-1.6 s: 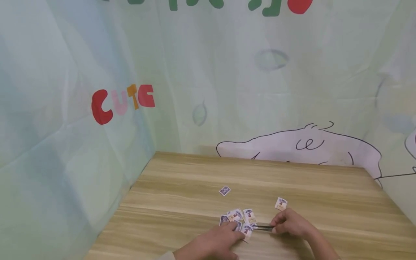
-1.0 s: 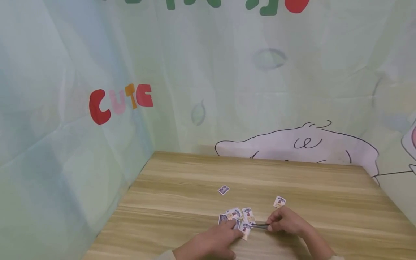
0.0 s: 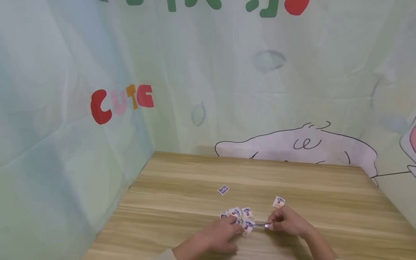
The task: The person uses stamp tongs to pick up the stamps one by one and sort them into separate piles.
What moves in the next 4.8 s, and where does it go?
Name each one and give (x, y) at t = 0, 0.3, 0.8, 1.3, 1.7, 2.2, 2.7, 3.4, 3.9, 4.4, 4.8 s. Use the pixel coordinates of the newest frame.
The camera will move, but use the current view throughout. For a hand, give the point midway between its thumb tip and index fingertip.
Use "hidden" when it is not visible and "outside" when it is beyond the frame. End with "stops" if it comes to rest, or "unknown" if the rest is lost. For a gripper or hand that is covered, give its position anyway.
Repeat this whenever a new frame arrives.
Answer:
metal stamp tongs: (261, 225) (264, 225) (269, 225) (278, 220) (285, 218) (292, 214) (297, 211) stops
cream illustrated stamp: (248, 226) (249, 226) (253, 224) (263, 220) (269, 216) (276, 212) (281, 207) (283, 205) (284, 205) (287, 206) (283, 205)
left hand: (232, 237) (231, 240) (234, 231) (237, 230) stops
right hand: (261, 225) (263, 225) (267, 224) (276, 222) (283, 220) (290, 217) (295, 213) (296, 211) (295, 212) stops

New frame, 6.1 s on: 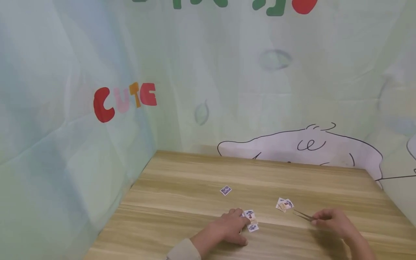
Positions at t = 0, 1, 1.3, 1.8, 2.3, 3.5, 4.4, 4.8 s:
metal stamp tongs: (304, 215) (283, 223) (278, 226) (273, 227) (269, 226) (269, 224) (267, 225) (269, 230)
left hand: (240, 231) (243, 237) (243, 238) (242, 240) stops
right hand: (304, 219) (282, 225) (277, 227) (273, 228) (268, 227) (268, 224) (266, 225) (266, 229)

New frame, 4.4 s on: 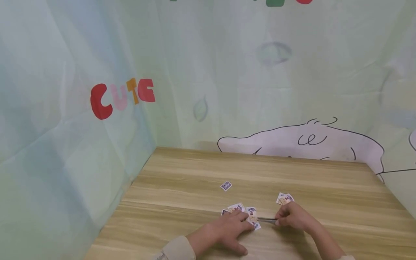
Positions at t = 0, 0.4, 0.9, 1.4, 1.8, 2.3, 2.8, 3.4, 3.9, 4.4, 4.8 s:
metal stamp tongs: (268, 220) (269, 225) (267, 220) (266, 220) (267, 221) (268, 216) (271, 214) (280, 214) (286, 215) (295, 215) (300, 216)
cream illustrated stamp: (252, 214) (252, 214) (250, 214) (250, 214) (251, 213) (253, 207) (255, 205) (264, 204) (270, 204) (279, 203) (285, 204)
left hand: (243, 237) (243, 236) (241, 237) (240, 235) (240, 235) (235, 229) (228, 228) (222, 226) (219, 226) (216, 224) (216, 225)
right hand: (267, 220) (266, 224) (266, 221) (264, 222) (266, 220) (268, 217) (269, 216) (278, 217) (285, 217) (293, 216) (298, 217)

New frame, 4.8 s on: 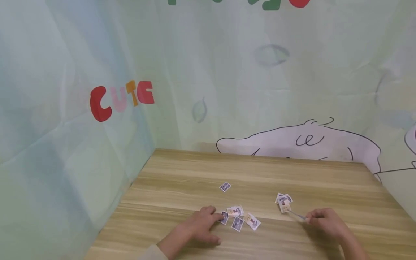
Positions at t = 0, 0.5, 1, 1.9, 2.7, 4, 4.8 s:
metal stamp tongs: (298, 216) (299, 217) (302, 218) (277, 215) (254, 217) (238, 217) (236, 217)
right hand: (297, 217) (297, 218) (301, 218) (276, 219) (254, 218) (238, 217) (235, 216)

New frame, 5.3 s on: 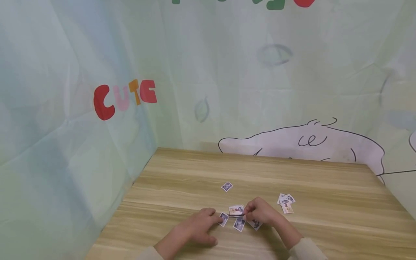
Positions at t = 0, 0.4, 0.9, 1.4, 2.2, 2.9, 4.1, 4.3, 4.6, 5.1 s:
metal stamp tongs: (238, 216) (238, 216) (240, 215) (244, 212) (248, 201) (245, 191) stops
dark blue stamp: (224, 220) (224, 219) (226, 217) (229, 212) (234, 200) (232, 186) stops
left hand: (212, 229) (212, 229) (214, 228) (216, 227) (221, 223) stops
right hand: (236, 216) (237, 216) (241, 215) (244, 213) (247, 203) (244, 192) (241, 189) (241, 189) (242, 188) (244, 192)

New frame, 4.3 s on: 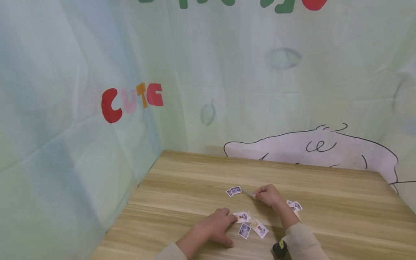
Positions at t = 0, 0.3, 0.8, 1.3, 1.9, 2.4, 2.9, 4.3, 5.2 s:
metal stamp tongs: (249, 194) (250, 193) (251, 197) (254, 199) (259, 206) (259, 210) (259, 217) stops
right hand: (246, 194) (248, 194) (249, 198) (252, 202) (257, 208) (258, 211) (259, 216) stops

